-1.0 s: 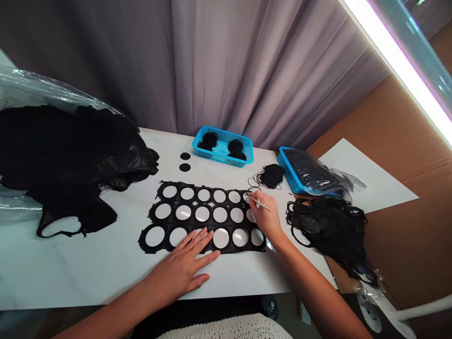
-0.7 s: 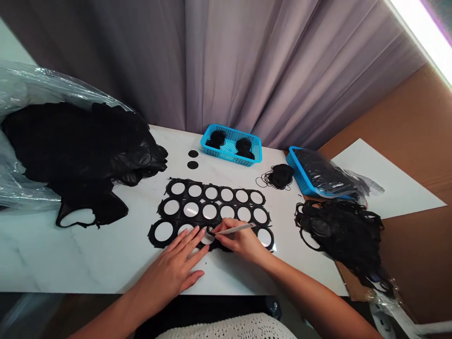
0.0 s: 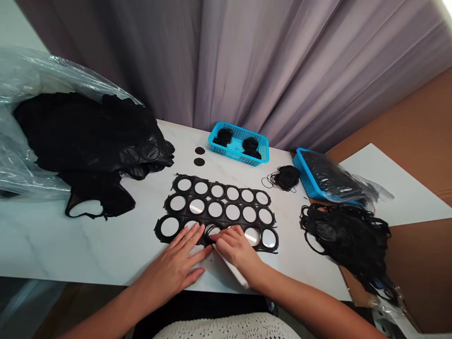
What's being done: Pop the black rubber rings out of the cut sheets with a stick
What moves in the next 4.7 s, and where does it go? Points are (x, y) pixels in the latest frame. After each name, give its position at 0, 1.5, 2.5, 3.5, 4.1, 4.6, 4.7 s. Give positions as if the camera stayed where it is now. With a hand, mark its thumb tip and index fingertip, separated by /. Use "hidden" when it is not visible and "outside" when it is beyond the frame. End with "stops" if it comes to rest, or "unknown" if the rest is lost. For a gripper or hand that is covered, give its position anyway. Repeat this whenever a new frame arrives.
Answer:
white pen-like stick: (232, 267) (234, 216) (244, 176) (233, 191) (253, 173) (244, 178) (241, 179)
bunch of black rubber rings: (213, 232) (215, 208) (231, 176) (216, 189) (241, 168) (224, 183) (217, 184)
left hand: (202, 266)/(214, 246) (206, 239)/(214, 221) (210, 231)/(212, 220) (210, 215)/(216, 201) (210, 216)/(216, 201) (201, 210)/(206, 194) (195, 210)/(200, 196)
right hand: (215, 246)/(215, 251) (217, 217)/(223, 222) (237, 177)/(238, 180) (219, 196)/(224, 199) (245, 172)/(243, 175) (228, 180)/(233, 180) (227, 178)/(232, 179)

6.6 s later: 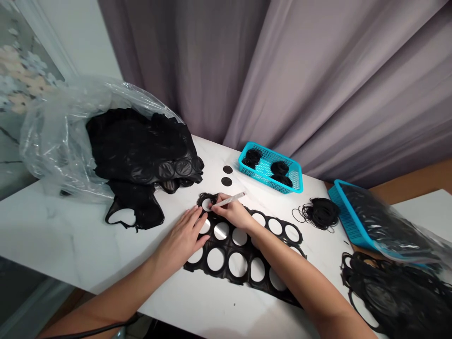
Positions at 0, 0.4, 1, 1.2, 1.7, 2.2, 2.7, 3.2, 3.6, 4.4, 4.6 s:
white pen-like stick: (229, 200) (226, 207) (261, 197) (247, 222) (243, 234) (242, 242) (238, 253) (274, 201) (256, 211) (222, 232) (222, 235)
bunch of black rubber rings: (213, 201) (209, 203) (239, 201) (225, 230) (222, 231) (222, 232) (222, 232) (249, 204) (238, 215) (204, 228) (203, 228)
left hand: (209, 234)/(209, 216) (208, 233)/(207, 216) (211, 241)/(217, 227) (215, 261)/(222, 243) (213, 262)/(221, 244) (213, 262)/(221, 244) (213, 262)/(221, 244) (212, 262)/(221, 244) (200, 255)/(207, 239) (194, 259)/(201, 240) (194, 257)/(201, 240)
right hand: (211, 208)/(220, 208) (210, 213)/(215, 216) (242, 201)/(250, 205) (229, 229)/(238, 231) (225, 239)/(235, 242) (226, 242)/(232, 246) (224, 244)/(226, 252) (255, 201)/(264, 206) (239, 215)/(244, 216) (206, 236)/(212, 239) (206, 236)/(211, 240)

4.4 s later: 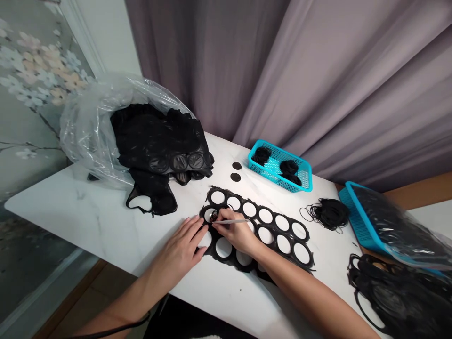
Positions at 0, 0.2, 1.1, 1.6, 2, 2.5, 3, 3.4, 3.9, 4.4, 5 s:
white pen-like stick: (230, 221) (230, 224) (228, 242) (268, 196) (267, 221) (274, 232) (251, 258) (245, 271) (283, 205) (231, 238) (225, 252)
bunch of black rubber rings: (213, 217) (213, 217) (211, 216) (248, 198) (237, 225) (247, 232) (230, 246) (229, 243) (268, 199) (210, 239) (205, 244)
left hand: (203, 244)/(210, 227) (204, 242)/(210, 227) (204, 242)/(211, 227) (204, 240)/(211, 225) (230, 232)/(237, 200) (233, 228)/(241, 207) (217, 282)/(226, 262) (215, 280)/(222, 261) (211, 279)/(223, 262) (196, 274)/(205, 255) (194, 274)/(203, 256)
right hand: (215, 224)/(220, 227) (215, 224)/(220, 228) (214, 225)/(217, 233) (255, 194)/(264, 199) (248, 230)/(257, 230) (259, 240)/(265, 239) (230, 260)/(236, 265) (227, 262)/(231, 270) (264, 200)/(269, 205) (212, 245)/(220, 247) (207, 253)/(210, 258)

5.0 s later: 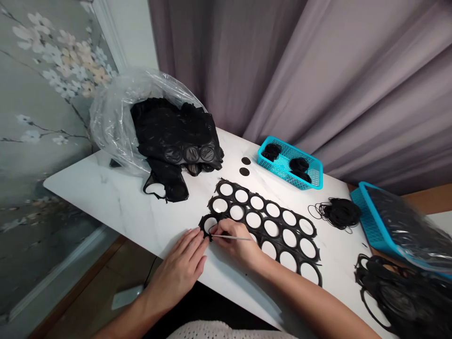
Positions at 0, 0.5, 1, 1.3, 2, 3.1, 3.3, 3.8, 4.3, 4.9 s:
white pen-like stick: (232, 237) (233, 241) (298, 212) (335, 224) (345, 229) (338, 232) (345, 240) (334, 234) (338, 222) (359, 227)
bunch of black rubber rings: (213, 229) (222, 211) (277, 216) (303, 216) (305, 221) (308, 222) (319, 228) (309, 229) (307, 189) (301, 141)
left hand: (203, 254)/(212, 240) (202, 254)/(212, 241) (247, 225)/(252, 203) (289, 224)/(299, 199) (289, 219)/(297, 203) (301, 209)/(297, 191) (303, 219)/(303, 203) (298, 234)/(313, 215) (305, 186)/(305, 173) (297, 145)/(294, 142)
right hand: (216, 237)/(218, 241) (226, 223)/(227, 230) (277, 215)/(285, 218) (307, 223)/(311, 228) (321, 225)/(322, 230) (315, 230)/(317, 235) (335, 245)/(327, 242) (319, 241)/(316, 240) (322, 213)/(319, 217) (337, 218)/(332, 224)

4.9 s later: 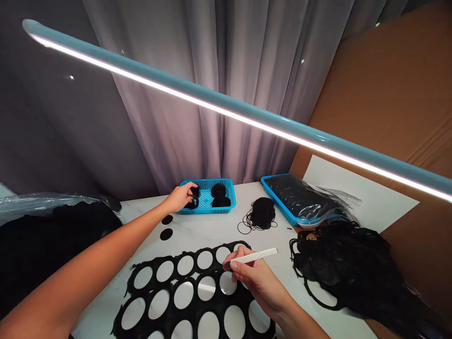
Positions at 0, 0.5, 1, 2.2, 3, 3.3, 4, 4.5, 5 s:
white pen-like stick: (253, 256) (254, 257) (288, 245) (258, 246) (268, 257) (269, 272) (277, 290) (291, 316) (296, 333)
small bunch of black rubber rings: hidden hidden hidden hidden (254, 260) (250, 277) (260, 267) (263, 305) (266, 307)
left hand: (199, 193)/(198, 190) (194, 192)/(193, 189) (192, 188)/(190, 183) (239, 282)/(243, 263) (242, 299)/(246, 280) (243, 316)/(252, 290) (244, 315)/(251, 292) outside/(264, 333) outside/(265, 334)
right hand: (231, 263)/(237, 267) (232, 264)/(239, 270) (258, 238)/(263, 245) (245, 254)/(251, 256) (257, 261)/(263, 266) (253, 282)/(260, 285) (266, 270)/(260, 267) (266, 319)/(273, 328) (268, 330)/outside

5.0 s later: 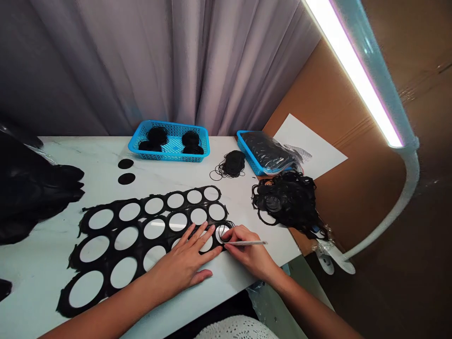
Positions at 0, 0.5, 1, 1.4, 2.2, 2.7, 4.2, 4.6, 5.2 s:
white pen-like stick: (246, 243) (265, 211) (228, 249) (228, 260) (219, 220) (217, 230) (209, 197) (209, 197) (223, 169)
small bunch of black rubber rings: (226, 232) (239, 205) (204, 243) (204, 244) (199, 220) (199, 221) (194, 199) (194, 198) (213, 176)
left hand: (209, 270)/(223, 248) (207, 280)/(220, 252) (195, 288)/(205, 259) (193, 286)/(204, 260) (194, 256)/(199, 233) (193, 256)/(199, 234) (186, 225)/(192, 211) (185, 228)/(192, 211) (183, 230)/(188, 211)
right hand: (226, 245)/(229, 251) (247, 204)/(246, 207) (208, 253)/(211, 259) (208, 258)/(212, 265) (202, 224)/(206, 230) (201, 231)/(202, 237) (194, 205)/(201, 207) (195, 205)/(201, 207) (215, 169)/(216, 173)

